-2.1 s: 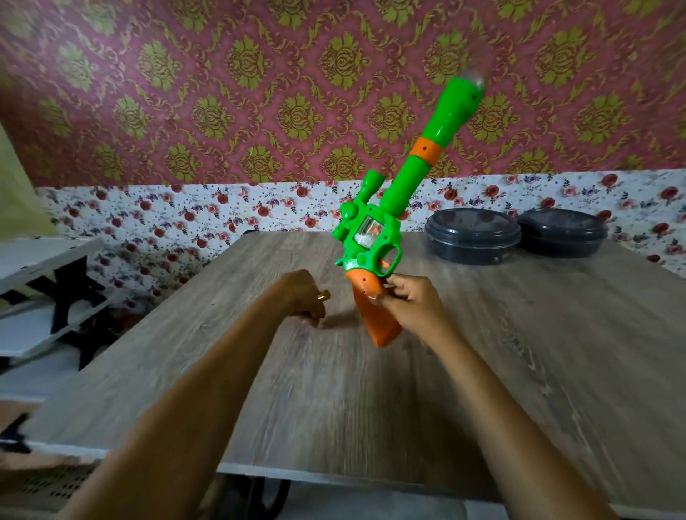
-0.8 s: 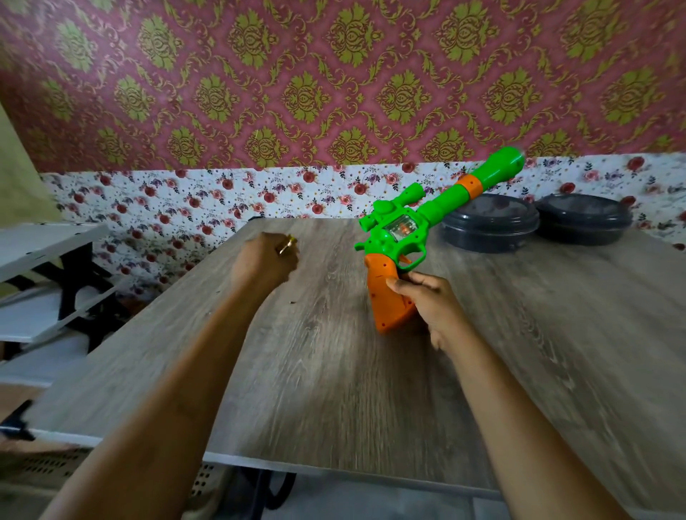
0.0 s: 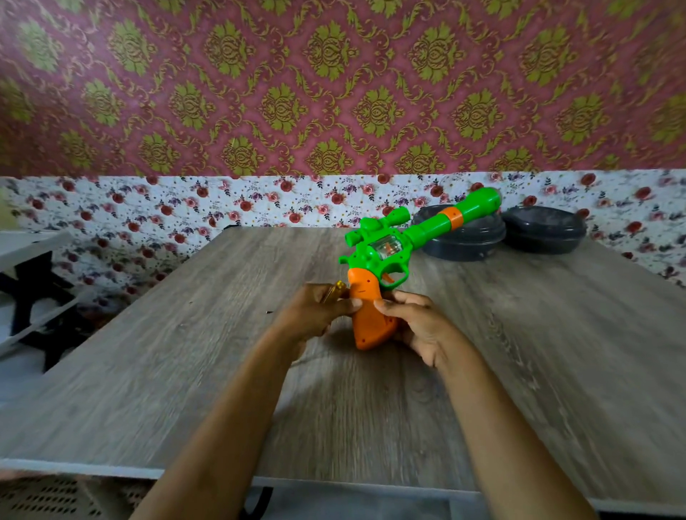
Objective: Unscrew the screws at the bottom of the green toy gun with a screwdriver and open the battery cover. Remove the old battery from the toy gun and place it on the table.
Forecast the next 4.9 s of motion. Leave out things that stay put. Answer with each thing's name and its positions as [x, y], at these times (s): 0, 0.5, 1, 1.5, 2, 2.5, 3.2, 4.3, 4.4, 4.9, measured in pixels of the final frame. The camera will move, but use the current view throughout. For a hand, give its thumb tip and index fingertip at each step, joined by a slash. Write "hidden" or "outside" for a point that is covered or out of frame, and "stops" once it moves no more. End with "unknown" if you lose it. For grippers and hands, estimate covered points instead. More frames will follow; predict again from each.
yellow screwdriver: [334, 291] [328, 288] [275, 270] [273, 292] [327, 257] [345, 273] [369, 282] [318, 258] [280, 256] [332, 281]
orange battery cover: [367, 313] [362, 306] [297, 267] [286, 295] [269, 296] stops
dark blue battery: hidden hidden [386, 306] [382, 305] [380, 303] [378, 303] hidden [376, 290] stops
dark blue battery: hidden hidden [375, 307] [369, 306] [367, 306] [365, 306] hidden [367, 302] [365, 300] [361, 301]
left hand: [359, 302]/[351, 305] [351, 297]/[344, 301] [285, 261]/[282, 261] [268, 294]/[277, 291] [336, 255]/[347, 254] [348, 257]/[350, 263] [387, 288]/[378, 279] [310, 244]/[313, 247] [289, 246]/[294, 253] [359, 287]/[355, 290]
right hand: [371, 305]/[366, 296] [371, 295]/[369, 289] [373, 299]/[373, 289] [371, 294]/[367, 291] [378, 299]/[371, 292] [375, 298]/[365, 290] [379, 295]/[372, 291] [374, 289]/[383, 262] [377, 287]/[384, 260] [382, 279]/[382, 255]

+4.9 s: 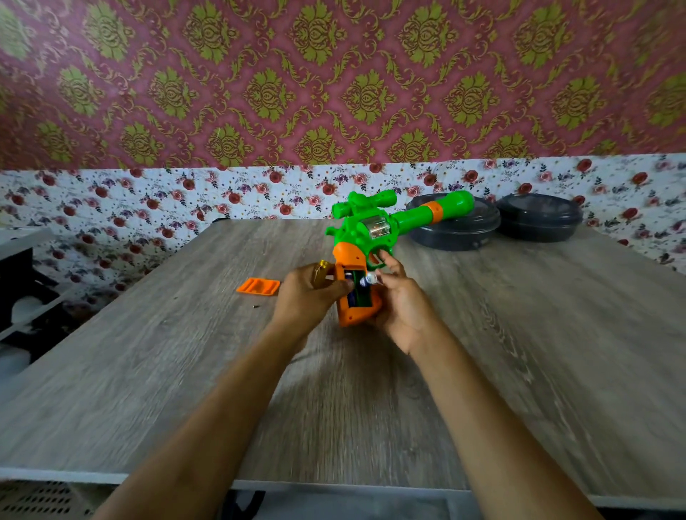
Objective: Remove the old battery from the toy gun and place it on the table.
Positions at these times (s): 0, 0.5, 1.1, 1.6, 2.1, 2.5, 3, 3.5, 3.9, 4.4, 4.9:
green and orange toy gun: [379, 227] [394, 223] [360, 216] [362, 216] [373, 225] [398, 247] [381, 264] [384, 263] [386, 258] [384, 258] [379, 248]
yellow screwdriver: [320, 273] [336, 266] [289, 264] [289, 267] [302, 277] [298, 317] [315, 264] [314, 260] [321, 257] [335, 264] [308, 283]
dark blue battery: [368, 280] [342, 328] [318, 341] [456, 306] [465, 310] stops
dark blue battery: [350, 294] [336, 286] [319, 277] [321, 277] [337, 282] [353, 286] [338, 295] [349, 301] [349, 301] [345, 303] [343, 305]
left hand: [349, 279]/[344, 281] [357, 278]/[346, 266] [319, 262]/[317, 259] [320, 261]/[317, 261] [333, 270]/[331, 276] [305, 255]/[322, 263] [315, 246]/[314, 225] [309, 233]/[290, 208] [317, 234]/[306, 211] [341, 251]/[330, 232] [306, 261]/[282, 252]
right hand: [372, 270]/[372, 245] [378, 279]/[362, 287] [330, 333]/[320, 318] [456, 302]/[473, 306] [343, 286]/[338, 286] [351, 293]/[349, 283] [355, 315]/[349, 304] [353, 314]/[350, 306] [355, 321]/[352, 311] [353, 319]/[345, 313] [349, 324]/[341, 316]

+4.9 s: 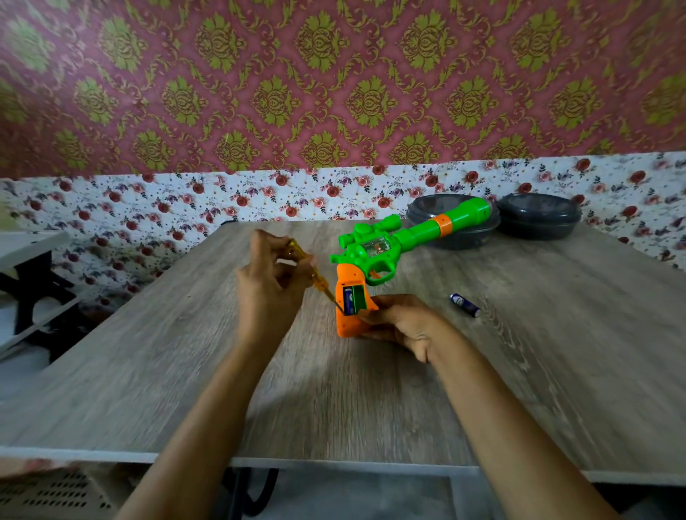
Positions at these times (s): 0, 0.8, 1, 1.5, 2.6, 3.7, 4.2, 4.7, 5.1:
green and orange toy gun: [382, 247] [391, 257] [390, 257] [391, 258] [423, 244] [407, 202] [414, 245] [423, 256] [394, 238]
yellow screwdriver: [316, 279] [325, 280] [322, 281] [301, 281] [367, 282] [330, 268] [334, 272] [342, 283] [319, 306]
dark blue battery: [348, 300] [353, 294] [352, 289] [354, 298] [370, 328] [369, 317] [375, 311] [384, 316] [380, 317]
left hand: [314, 258]/[292, 250] [338, 276]/[320, 258] [329, 273]/[312, 255] [275, 247]/[279, 254] [382, 276]/[377, 259] [353, 253]/[343, 235] [362, 270]/[358, 256] [381, 296]/[377, 274] [357, 276]/[360, 277]
right hand: [355, 318]/[347, 311] [359, 311]/[352, 305] [358, 311]/[352, 308] [358, 314]/[357, 309] [378, 296]/[356, 288] [363, 306]/[355, 290] [367, 276]/[354, 276] [387, 288]/[359, 281] [374, 284]/[359, 294]

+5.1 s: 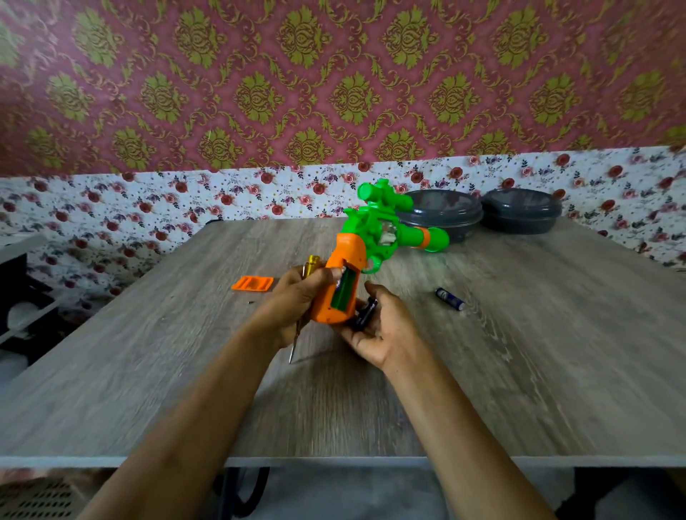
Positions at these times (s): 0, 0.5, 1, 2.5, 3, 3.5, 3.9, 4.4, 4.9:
green and orange toy gun: [377, 234] [375, 231] [381, 232] [374, 217] [380, 222] [382, 226] [374, 223] [329, 224] [311, 248]
yellow screwdriver: [303, 303] [306, 305] [314, 275] [305, 270] [311, 270] [313, 271] [308, 268] [281, 267] [280, 340]
dark blue battery: [366, 313] [358, 319] [363, 312] [354, 305] [355, 301] [355, 304] [354, 316] [372, 312] [382, 309]
dark blue battery: hidden hidden hidden hidden hidden hidden [364, 308] [377, 305] [376, 315]
left hand: [341, 272]/[345, 273] [340, 268]/[347, 271] [355, 286]/[355, 266] [348, 280]/[349, 255] [351, 283]/[354, 256] [353, 284]/[354, 260] [348, 277]/[348, 257] [312, 252]/[311, 256] [301, 278]/[296, 287]
right hand: [358, 280]/[344, 290] [333, 281]/[332, 282] [359, 281]/[336, 281] [343, 275]/[341, 283] [348, 276]/[340, 276] [352, 276]/[339, 279] [368, 284]/[342, 288] [363, 285]/[355, 291] [361, 294]/[367, 290]

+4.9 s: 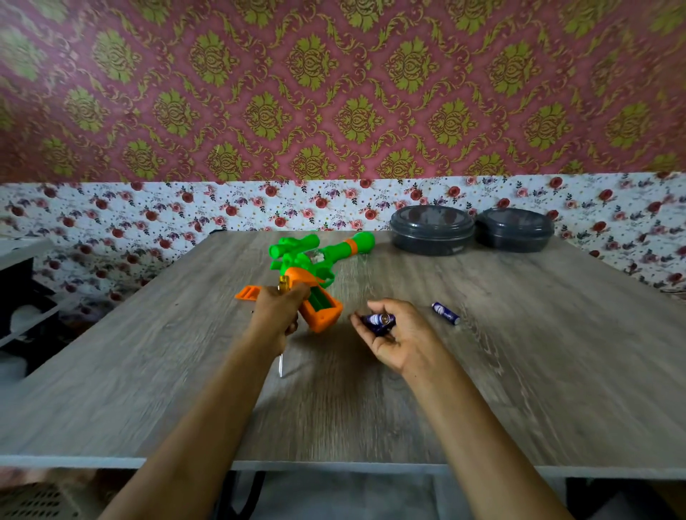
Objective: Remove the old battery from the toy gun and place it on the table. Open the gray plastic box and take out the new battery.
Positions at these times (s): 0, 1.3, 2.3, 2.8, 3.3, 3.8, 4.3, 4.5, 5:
yellow screwdriver: [282, 348] [219, 308] [210, 311] [222, 311] stops
dark blue battery: [381, 321] [368, 324] [370, 321] [392, 312] [447, 306] [426, 315] [407, 322] [407, 321] [423, 323]
dark blue battery: [375, 327] [379, 323] [380, 318] [403, 306] [453, 286] [421, 286] [413, 305] [413, 307] [402, 310]
left hand: [303, 289]/[299, 297] [207, 317]/[204, 317] [203, 318]/[200, 319] [364, 301]/[356, 298] [453, 295]/[451, 292] [429, 297]/[427, 296] [420, 313]/[414, 312] [418, 309]/[413, 306] [395, 299]/[401, 301]
right hand: [361, 306]/[367, 303] [366, 299]/[354, 298] [364, 306]/[364, 308] [392, 295]/[388, 289] [446, 281]/[442, 281] [439, 265]/[417, 282] [476, 275]/[458, 295] [478, 285]/[469, 290] [475, 296]/[470, 302]

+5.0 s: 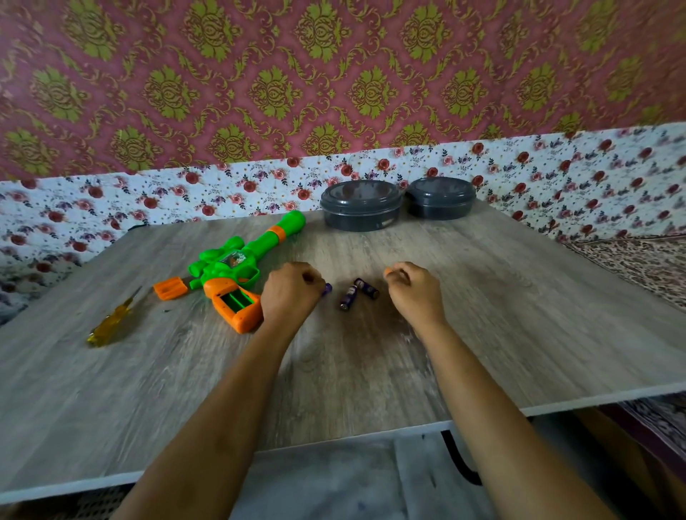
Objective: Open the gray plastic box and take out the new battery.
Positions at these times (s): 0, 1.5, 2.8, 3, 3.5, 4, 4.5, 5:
dark blue battery: [326, 289] [276, 269] [276, 269] [276, 269] [276, 269] [276, 269] hidden hidden
round gray plastic box: [441, 206] [461, 236] [476, 293] [462, 281] stops
round dark gray lid: [441, 189] [467, 209] [491, 261] [469, 214] [434, 188] [448, 226] [437, 231] [437, 231]
left hand: [315, 280]/[321, 282] [452, 238]/[464, 230] [477, 296]/[459, 272] [462, 199]/[432, 210] [402, 178]/[402, 193] [407, 245]/[405, 247] [290, 261]/[284, 257] [278, 266]/[280, 258]
right hand: [388, 268]/[387, 274] [466, 268]/[512, 229] [452, 312]/[531, 265] [451, 311]/[530, 265] [451, 309]/[526, 258] [450, 304]/[523, 253] [452, 318]/[525, 268] [386, 303]/[390, 278]

